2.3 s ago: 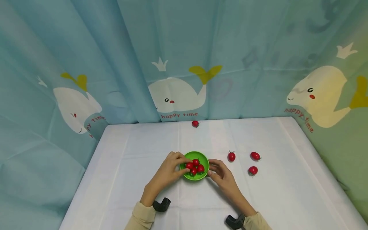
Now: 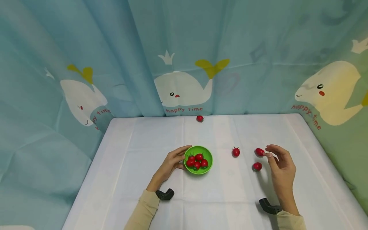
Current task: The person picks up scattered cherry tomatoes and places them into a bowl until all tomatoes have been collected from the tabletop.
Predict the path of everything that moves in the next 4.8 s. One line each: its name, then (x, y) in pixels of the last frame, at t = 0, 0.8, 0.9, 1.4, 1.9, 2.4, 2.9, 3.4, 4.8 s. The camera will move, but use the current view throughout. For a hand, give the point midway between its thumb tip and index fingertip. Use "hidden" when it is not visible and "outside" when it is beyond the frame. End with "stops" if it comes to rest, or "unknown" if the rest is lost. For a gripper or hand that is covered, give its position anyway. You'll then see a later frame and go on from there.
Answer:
red cherry tomato: (259, 152) (259, 152) (259, 152) (259, 152) (258, 152) (261, 153) (253, 148) (233, 147) (207, 161)
right hand: (271, 150) (262, 154) (261, 154) (260, 156) (258, 155) (261, 154) (255, 149) (234, 148) (208, 162)

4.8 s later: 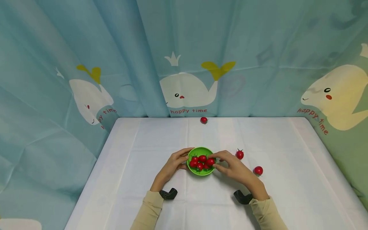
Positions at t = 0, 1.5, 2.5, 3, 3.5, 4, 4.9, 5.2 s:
red cherry tomato: (240, 155) (240, 155) (239, 155) (238, 154) (238, 154) (230, 152) (206, 156) (208, 157)
right hand: (212, 164) (250, 146) (241, 156) (240, 156) (238, 157) (230, 154) (206, 159) (206, 160)

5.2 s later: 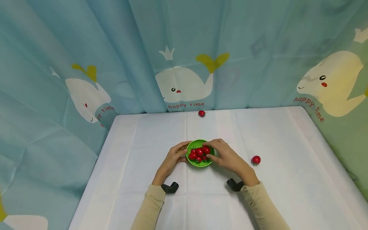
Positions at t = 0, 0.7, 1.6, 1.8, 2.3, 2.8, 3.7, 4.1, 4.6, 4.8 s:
red cherry tomato: (201, 114) (201, 114) (201, 114) (201, 114) (201, 114) (202, 114) (202, 129) (198, 142) (198, 148) (198, 147)
right hand: (204, 152) (204, 149) (203, 116) (203, 113) (202, 113) (202, 115) (202, 131) (198, 144) (198, 149) (198, 148)

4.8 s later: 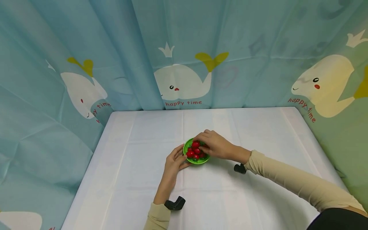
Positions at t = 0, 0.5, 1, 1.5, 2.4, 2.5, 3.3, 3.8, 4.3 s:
red cherry tomato: hidden hidden (251, 158) (251, 158) (251, 158) (251, 157) (233, 147) (216, 146) (201, 146)
right hand: (196, 146) (198, 143) (213, 134) (238, 133) (247, 157) (248, 157) (232, 149) (214, 147) (199, 148)

